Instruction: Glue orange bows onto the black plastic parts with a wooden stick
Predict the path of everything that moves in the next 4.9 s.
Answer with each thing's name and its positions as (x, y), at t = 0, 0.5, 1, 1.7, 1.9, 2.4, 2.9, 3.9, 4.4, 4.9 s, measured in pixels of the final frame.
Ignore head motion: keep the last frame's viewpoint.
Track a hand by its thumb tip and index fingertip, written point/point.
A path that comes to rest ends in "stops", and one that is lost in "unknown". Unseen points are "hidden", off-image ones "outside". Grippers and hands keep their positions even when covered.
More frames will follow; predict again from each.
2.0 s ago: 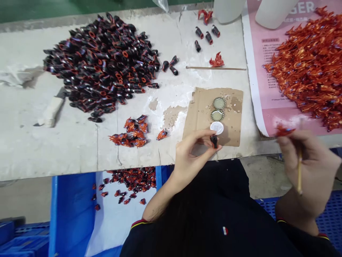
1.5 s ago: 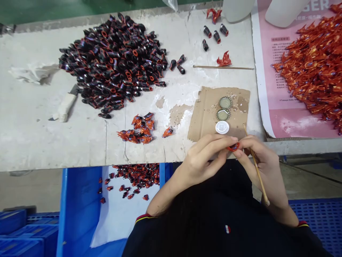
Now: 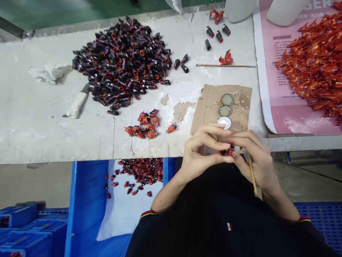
wooden glue stick: (249, 156) (254, 171) (246, 164) (268, 166) (273, 161) (286, 150) (277, 130) (260, 123) (256, 123) (254, 123)
black plastic part: (224, 151) (225, 166) (214, 165) hidden hidden hidden hidden hidden hidden hidden
orange bow: (230, 151) (231, 168) (221, 165) hidden hidden hidden hidden hidden hidden hidden
black plastic part: hidden hidden hidden hidden hidden hidden (191, 127) (213, 133) stops
left hand: (236, 164)/(231, 153) (238, 183)/(232, 170) (229, 180)/(219, 170) (129, 111)/(136, 105) (138, 96)/(138, 94) (132, 100)/(136, 94) (198, 136)/(195, 120) (220, 140)/(218, 127) stops
right hand: (226, 151)/(222, 145) (229, 165)/(226, 167) (221, 163)/(218, 156) (252, 149)/(240, 152) (256, 147)/(245, 141) (263, 133)/(244, 125) (247, 122)/(244, 116) (244, 121)/(241, 116) (245, 120)/(241, 116) (244, 121)/(239, 119)

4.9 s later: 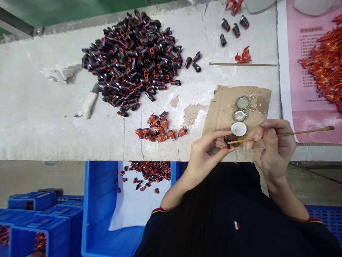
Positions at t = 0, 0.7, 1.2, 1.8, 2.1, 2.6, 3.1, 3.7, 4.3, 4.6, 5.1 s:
wooden glue stick: (281, 135) (281, 137) outside outside outside (301, 184) (276, 181) (263, 167) (262, 166) (264, 170) (258, 166)
black plastic part: (227, 141) (227, 140) (222, 139) (224, 140) (225, 141) (239, 141) (243, 149) (239, 148) (236, 154) (236, 158) (232, 153)
orange bow: hidden hidden hidden (335, 115) (332, 113) (273, 147) (246, 146) (244, 149) (241, 156) (243, 159) (238, 153)
left hand: (235, 150)/(234, 135) (234, 149)/(233, 134) (229, 146)/(227, 133) (230, 148)/(230, 133) (230, 148)/(230, 133) (240, 146)/(247, 134) (239, 153)/(262, 143) (248, 155)/(253, 145) (251, 164)/(252, 153) (252, 170)/(253, 157) (246, 162)/(247, 151)
right hand: (266, 131)/(262, 129) (263, 133)/(259, 133) outside (340, 115)/outside (327, 118)/(333, 112) (265, 150)/(264, 151) (243, 150)/(248, 156) (239, 148)/(243, 155) (238, 154)/(231, 150) (241, 156)/(231, 156) (233, 154)/(225, 149)

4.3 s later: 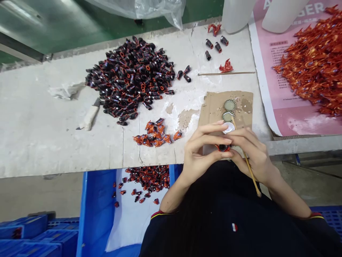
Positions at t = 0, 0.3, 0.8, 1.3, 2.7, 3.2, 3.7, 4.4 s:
wooden glue stick: (246, 157) (245, 158) (243, 157) (249, 162) (246, 148) (261, 132) (270, 133) (267, 128)
black plastic part: (222, 148) (221, 150) (219, 147) (222, 162) hidden hidden hidden hidden
orange bow: (227, 149) (227, 151) (224, 147) (227, 160) hidden hidden hidden hidden
black plastic part: hidden hidden hidden hidden hidden (160, 116) (206, 135) (219, 140)
left hand: (234, 155)/(234, 144) (235, 159)/(233, 147) (231, 154)/(228, 143) (237, 170)/(232, 158) (147, 115)/(146, 107) (163, 121)/(165, 114) (214, 144)/(209, 127) (228, 149)/(224, 132)
right hand: (226, 149)/(218, 145) (227, 149)/(217, 149) (222, 150)/(214, 145) (226, 159)/(219, 157) (228, 138)/(222, 129) (286, 132)/(255, 111) (254, 125)/(256, 114) (258, 119)/(253, 115)

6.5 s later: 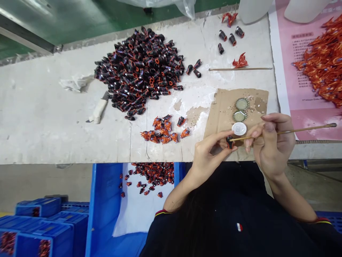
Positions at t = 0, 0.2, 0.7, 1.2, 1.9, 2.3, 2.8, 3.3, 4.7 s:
wooden glue stick: (283, 133) (283, 134) (280, 134) (280, 135) (285, 144) (285, 143) (284, 139) outside outside
black plastic part: (230, 142) (230, 142) (228, 140) (227, 139) (230, 141) (230, 140) (230, 141) (219, 137) (221, 135)
left hand: (238, 149)/(235, 133) (238, 149)/(236, 133) (236, 148)/(234, 132) (236, 147)/(234, 131) (238, 148)/(237, 133) (236, 148)/(236, 134) (235, 147)/(236, 134) (225, 142)/(223, 131) (225, 141)/(226, 128)
right hand: (264, 125)/(264, 120) (264, 126)/(264, 122) (262, 129)/(262, 125) (263, 129)/(263, 127) (266, 139)/(266, 136) (267, 136)/(267, 134) (271, 130)/(269, 130) outside outside

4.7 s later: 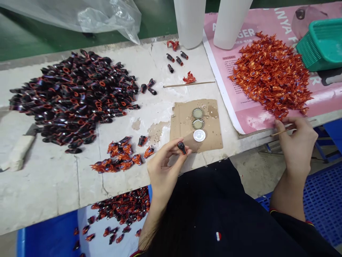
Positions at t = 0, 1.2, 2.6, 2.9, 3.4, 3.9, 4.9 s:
wooden glue stick: (289, 130) (218, 166) (214, 168) (212, 163) (209, 170) (207, 161) (195, 177)
black plastic part: (182, 147) (195, 155) (189, 160) (189, 163) (187, 164) (189, 159) (142, 171)
orange bow: hidden (202, 154) (194, 159) (196, 163) (194, 164) (193, 158) (179, 171)
left hand: (188, 151)/(184, 139) (206, 158)/(201, 151) (198, 166)/(190, 157) (198, 173)/(192, 160) (196, 180)/(193, 160) (200, 164)/(195, 155) (154, 168)/(144, 168)
right hand: (274, 122)/(279, 121) (199, 155)/(201, 159) (194, 162)/(188, 156) (195, 165)/(191, 169) (193, 170)/(192, 171) (193, 160)/(186, 163) (196, 156)/(175, 161)

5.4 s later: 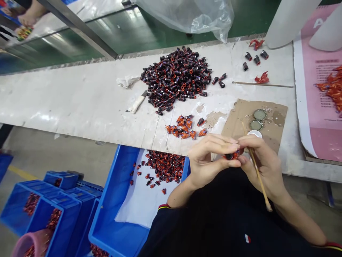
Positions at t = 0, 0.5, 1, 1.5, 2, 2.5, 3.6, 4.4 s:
wooden glue stick: (256, 166) (273, 169) (289, 181) (283, 170) (268, 165) (273, 150) (307, 146) (303, 135)
black plastic part: (229, 156) (241, 168) (251, 183) (245, 160) (243, 154) hidden hidden hidden
orange bow: (236, 154) (250, 169) (262, 185) (255, 162) (249, 153) hidden hidden hidden
black plastic part: hidden hidden hidden hidden hidden hidden (210, 129) (247, 142)
left hand: (246, 169)/(242, 154) (259, 196)/(254, 167) (262, 218)/(267, 185) (263, 183)/(255, 159) (266, 178)/(255, 150) (208, 134)/(206, 124) (215, 137)/(209, 128) (251, 153)/(249, 135)
right hand: (232, 156)/(233, 150) (246, 175)/(248, 171) (255, 187)/(261, 187) (247, 167)/(254, 166) (241, 157)/(237, 156) (258, 143)/(247, 132) (279, 138)/(289, 124) (296, 127)/(296, 122)

